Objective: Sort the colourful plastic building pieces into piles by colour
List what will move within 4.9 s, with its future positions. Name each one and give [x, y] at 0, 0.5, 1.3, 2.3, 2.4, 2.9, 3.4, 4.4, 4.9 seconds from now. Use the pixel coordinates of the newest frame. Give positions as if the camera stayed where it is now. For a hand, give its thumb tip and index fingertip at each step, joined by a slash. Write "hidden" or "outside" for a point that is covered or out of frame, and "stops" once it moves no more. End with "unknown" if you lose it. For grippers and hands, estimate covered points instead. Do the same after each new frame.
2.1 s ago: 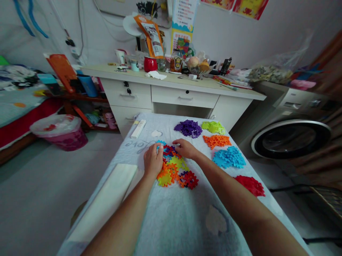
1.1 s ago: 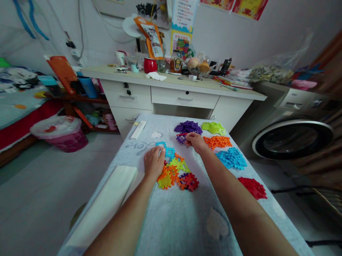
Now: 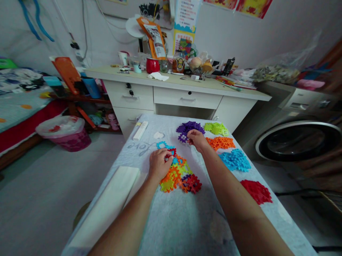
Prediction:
small red plastic frame: [172, 152] [169, 156] [177, 157] [268, 192] [271, 196] [266, 198] hidden hidden hidden
red toothed plastic piece: [192, 183] [192, 183] [192, 183] [192, 183] [192, 183] [192, 183] [192, 183] [269, 185] [269, 189]
right hand: [186, 136]/[189, 135] [185, 135]/[186, 131] [180, 155]/[179, 154] [266, 191]/[260, 187] [269, 196]/[262, 191] [263, 197]/[253, 190] [194, 192]/[194, 174] [267, 193]/[265, 176] [270, 196]/[263, 182]

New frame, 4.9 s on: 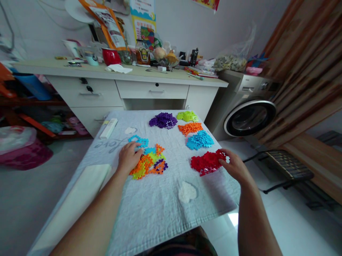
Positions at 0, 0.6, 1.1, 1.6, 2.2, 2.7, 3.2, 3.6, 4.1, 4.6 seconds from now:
orange plastic triangle: [159, 149] [159, 149] [159, 149] [159, 149] [159, 150] [180, 128] [191, 125] hidden hidden hidden
orange toothed plastic piece: [143, 165] [143, 165] [143, 165] [143, 165] [143, 165] [143, 165] [143, 165] [143, 165] [143, 165] [146, 153]
left hand: [141, 149]/[141, 146] [141, 149]/[141, 146] [141, 149]/[141, 146] [142, 149]/[141, 146] [142, 150]/[143, 146] [142, 149]/[142, 147] [143, 149]/[142, 146] [141, 147]/[141, 145] [133, 143]/[136, 144] [132, 143]/[135, 143]
right hand: [221, 160]/[218, 151] [221, 158]/[219, 151] [228, 157]/[224, 152] [186, 159]/[182, 153] [162, 151]/[160, 146] [180, 128]/[180, 126] [192, 123]/[191, 123] [193, 121]/[190, 119] [148, 169]/[143, 154] [148, 163]/[145, 153]

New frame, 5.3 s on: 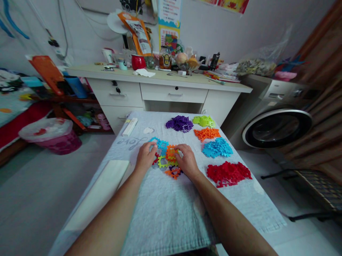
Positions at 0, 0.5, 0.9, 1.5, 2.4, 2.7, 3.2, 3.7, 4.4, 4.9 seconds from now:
orange toothed plastic piece: [172, 151] [203, 129] [212, 129] hidden hidden hidden hidden hidden hidden hidden
orange plastic square frame: [170, 155] [170, 155] [170, 155] [170, 155] [171, 156] [188, 136] [209, 128] [209, 130] hidden hidden
right hand: [176, 154]/[173, 151] [206, 126]/[204, 124] [213, 127]/[211, 125] [208, 125]/[206, 123] [174, 157]/[169, 154] [190, 136]/[189, 133] [210, 127]/[211, 125] [212, 129]/[211, 127] [177, 159]/[176, 150] [181, 156]/[179, 153]

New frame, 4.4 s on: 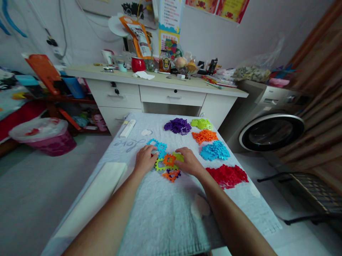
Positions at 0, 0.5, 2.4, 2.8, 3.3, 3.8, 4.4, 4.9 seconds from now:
lime green plastic piece: [179, 157] [180, 157] [204, 121] hidden hidden hidden hidden hidden
blue toothed plastic frame: [161, 147] [161, 147] [161, 147] [161, 147] [162, 146] [191, 143] [205, 151] hidden
right hand: [175, 162]/[175, 153] [179, 158]/[178, 156] [202, 117]/[203, 117] [172, 142]/[170, 142] [164, 148]/[166, 144] [196, 143]/[196, 142] [209, 150]/[207, 149] [171, 163]/[170, 152]

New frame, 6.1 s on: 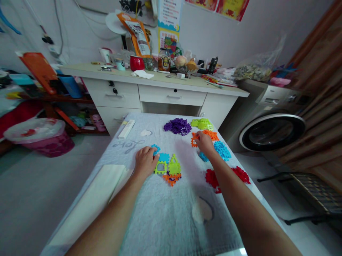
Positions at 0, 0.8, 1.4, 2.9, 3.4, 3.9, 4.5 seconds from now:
solid blue plastic square: [164, 158] [164, 158] [164, 157] [210, 148] [217, 147] hidden hidden
blue plastic square frame: [155, 149] [155, 149] [158, 151] [166, 151] [166, 151] [166, 151] [168, 154]
right hand: [197, 139]/[195, 137] [197, 139]/[193, 139] [167, 161]/[165, 154] [216, 146]/[213, 145] [220, 147]/[218, 143] [180, 153]/[175, 150] [169, 160]/[168, 157]

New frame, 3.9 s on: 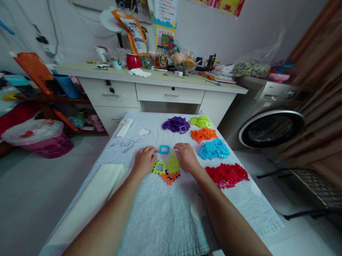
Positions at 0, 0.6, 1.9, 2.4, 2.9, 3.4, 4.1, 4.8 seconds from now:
blue plastic square frame: [164, 149] [166, 153] [220, 144] hidden hidden hidden hidden hidden
solid lime green plastic piece: [173, 166] [173, 166] [173, 166] [173, 166] [177, 159] [181, 159] [182, 160] [209, 118]
lime green plastic triangle: [173, 157] [173, 157] [173, 157] [173, 157] [178, 154] [183, 151] stops
lime green square frame: [160, 168] [160, 168] [160, 168] [160, 168] [161, 167] [165, 168] [163, 160] [163, 158]
orange triangular plastic frame: [170, 178] [170, 178] [170, 178] [170, 178] [170, 177] [172, 167] [170, 158] [170, 158]
purple plastic frame: [173, 174] [173, 174] [173, 174] [173, 174] [173, 174] [168, 168] [169, 156] [170, 155]
left hand: [155, 155]/[158, 152] [155, 155]/[158, 152] [155, 155]/[158, 153] [156, 155]/[156, 153] [165, 190]/[161, 154] [171, 176]/[166, 154] [167, 163]/[166, 153] [167, 160]/[167, 154]
right hand: [178, 151]/[173, 148] [167, 158]/[167, 155] [227, 142]/[224, 142] [181, 159]/[179, 154] [176, 163]/[176, 155] [177, 159]/[179, 156] [182, 162]/[184, 156] [208, 117]/[212, 117]

